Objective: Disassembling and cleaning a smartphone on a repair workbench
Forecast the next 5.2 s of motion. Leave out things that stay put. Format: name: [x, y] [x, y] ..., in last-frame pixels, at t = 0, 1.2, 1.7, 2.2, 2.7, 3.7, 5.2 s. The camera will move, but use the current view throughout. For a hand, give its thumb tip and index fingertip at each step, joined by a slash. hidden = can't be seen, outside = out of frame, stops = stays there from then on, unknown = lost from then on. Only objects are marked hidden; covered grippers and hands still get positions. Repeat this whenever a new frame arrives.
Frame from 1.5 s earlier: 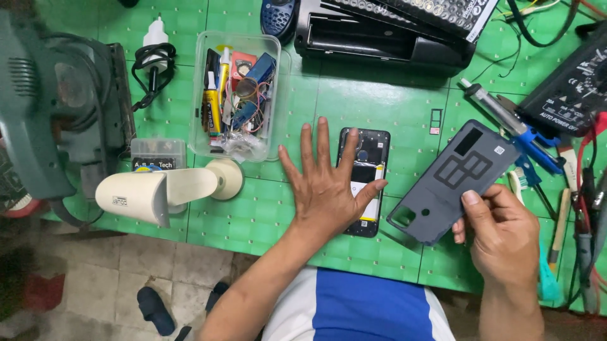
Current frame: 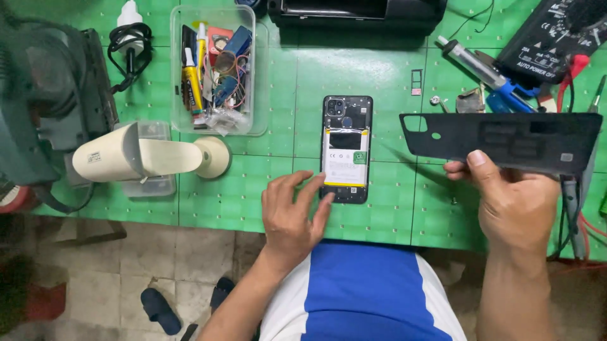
dark blue phone back cover: [501, 141] [402, 174] [397, 170] stops
white and teal toothbrush: [527, 191] [527, 191] [527, 191] [521, 178] [398, 181] [376, 150] [409, 146]
left hand: [330, 192]/[323, 177] [315, 174]/[318, 159] [311, 173]/[311, 154] [328, 188]/[306, 162] [342, 205]/[296, 166] [365, 195]/[307, 149] [371, 200]/[314, 152]
right hand: [474, 150]/[472, 154] [432, 171]/[421, 174] [455, 187]/[447, 182] [525, 189]/[536, 182] [404, 197]/[389, 171] [388, 161]/[371, 145] [417, 161]/[401, 143]

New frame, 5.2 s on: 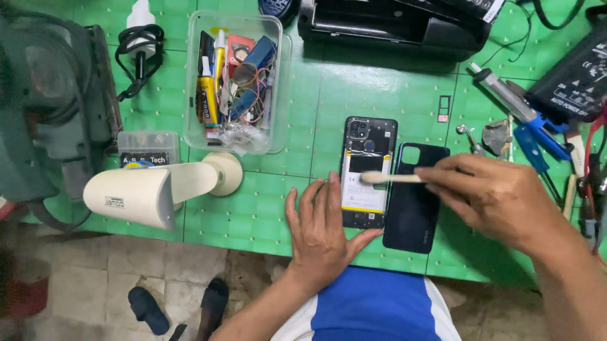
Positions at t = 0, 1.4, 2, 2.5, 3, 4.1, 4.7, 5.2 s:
white and teal toothbrush: [434, 179] [429, 233] [457, 191] [468, 153] [463, 139] [444, 119] [412, 157] [416, 193]
left hand: [387, 228]/[333, 178] [362, 231]/[327, 181] [374, 233]/[332, 179] [371, 231]/[334, 181] [371, 230]/[334, 181] [397, 219]/[347, 173] [390, 232]/[321, 187] [376, 240]/[304, 195]
right hand: [437, 191]/[422, 172] [428, 241]/[409, 226] [451, 197]/[438, 178] [461, 154]/[459, 137] [458, 143]/[450, 132] [438, 124]/[430, 116] [419, 164]/[393, 148] [417, 197]/[404, 189]

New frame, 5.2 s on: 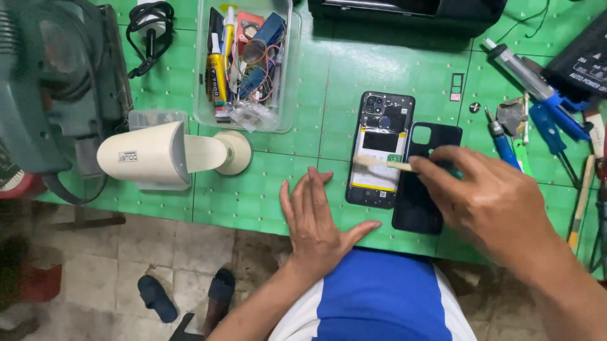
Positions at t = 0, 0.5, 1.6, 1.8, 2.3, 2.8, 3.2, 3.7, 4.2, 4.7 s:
white and teal toothbrush: [427, 170] [413, 194] [444, 208] [436, 210] [573, 217] [584, 195] [572, 189] stops
left hand: [385, 221]/[313, 172] [381, 216]/[314, 170] [382, 216]/[321, 169] [380, 217]/[319, 170] [368, 215]/[323, 171] [352, 204]/[324, 169] [337, 205]/[314, 165] [342, 196]/[323, 147] [352, 170]/[328, 137] [364, 161]/[356, 149]
right hand: [428, 175]/[414, 167] [417, 203]/[399, 186] [450, 222]/[432, 203] [446, 225]/[425, 204] [569, 216]/[583, 211] [580, 197]/[602, 192] [465, 216]/[462, 197] [415, 181]/[404, 160] [419, 179]/[404, 162] [429, 191]/[449, 169]

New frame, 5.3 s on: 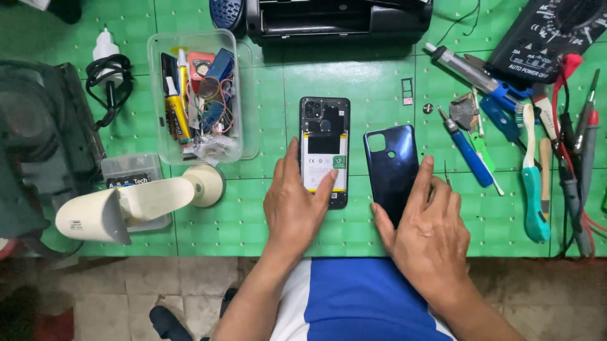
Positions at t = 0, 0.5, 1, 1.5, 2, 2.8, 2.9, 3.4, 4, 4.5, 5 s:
dark blue phone back cover: [394, 175] [402, 176] [400, 180] [424, 182] [390, 204] [370, 192] [366, 189] [367, 185] [376, 192] [385, 221] [382, 217]
thin metal pick tool: [447, 174] [447, 174] [447, 174] [447, 174] [447, 174] [464, 185] [476, 199] [378, 247] [381, 216] [398, 178] [438, 172]
left hand: [332, 173]/[293, 140] [352, 179]/[292, 139] [352, 177]/[290, 143] [400, 221]/[365, 161] [358, 162]/[381, 125] [328, 140]/[380, 116] [322, 138]/[374, 113] [318, 135]/[365, 107] [334, 149]/[375, 113] [354, 171]/[401, 143] [346, 167]/[397, 149]
right hand: [375, 205]/[429, 158] [390, 210]/[442, 161] [395, 215]/[444, 154] [426, 210]/[427, 188] [415, 250]/[420, 223] [473, 199]/[478, 196] [478, 209]/[487, 190] [384, 261]/[356, 235] [379, 234]/[351, 207] [392, 201]/[366, 166] [412, 195]/[416, 158]

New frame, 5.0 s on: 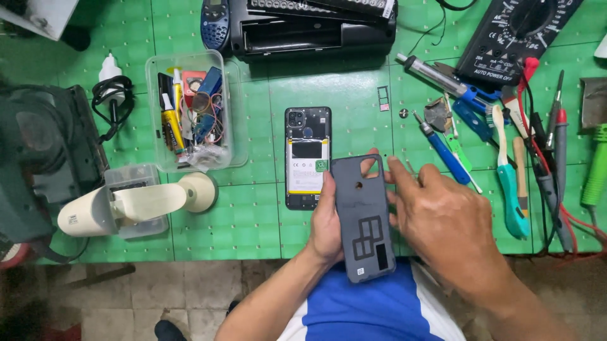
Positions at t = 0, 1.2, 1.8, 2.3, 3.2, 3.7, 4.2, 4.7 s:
dark blue phone back cover: [362, 218] [318, 166] [309, 161] [311, 162] [315, 156] [309, 147] stops
thin metal pick tool: [413, 172] [406, 204] [379, 220] [329, 235] [338, 209] [334, 219] [319, 215] [321, 215]
left hand: [328, 171]/[376, 153] [263, 135]/[318, 109] [252, 135]/[310, 102] [255, 136]/[311, 105] [258, 135]/[320, 104] [265, 141]/[329, 112] [262, 145]/[325, 113] [263, 145]/[324, 115]
right hand: [391, 196]/[392, 160] [413, 215]/[402, 189] [395, 224]/[385, 217] [342, 243]/[337, 233] [350, 213]/[347, 203] [344, 227]/[341, 218] [335, 226]/[326, 215] [336, 226]/[328, 216]

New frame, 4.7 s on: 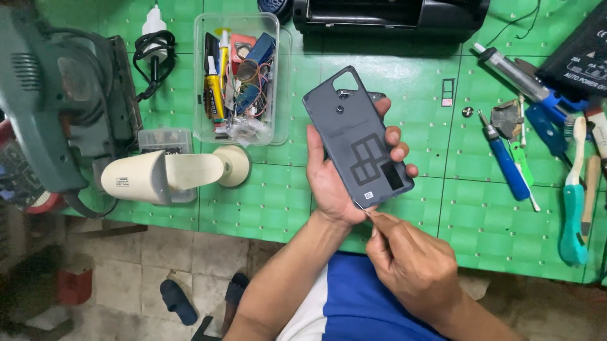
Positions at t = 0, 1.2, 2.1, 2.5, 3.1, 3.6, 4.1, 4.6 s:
dark blue phone back cover: [358, 137] [315, 161] [295, 173] [284, 176] [291, 164] [316, 134] stops
thin metal pick tool: [365, 210] [356, 229] [353, 229] [382, 209] [402, 173] [408, 204] [355, 200] [353, 201]
left hand: [312, 126]/[386, 103] [270, 168]/[330, 125] [254, 190]/[304, 137] [252, 204]/[297, 140] [254, 183]/[311, 129] [270, 146]/[331, 97] stops
right hand: [380, 224]/[374, 213] [376, 238]/[369, 232] [366, 238]/[361, 231] [391, 216]/[388, 208] [415, 182]/[409, 177] [415, 210]/[418, 198] [369, 213]/[363, 203] [367, 217]/[362, 204]

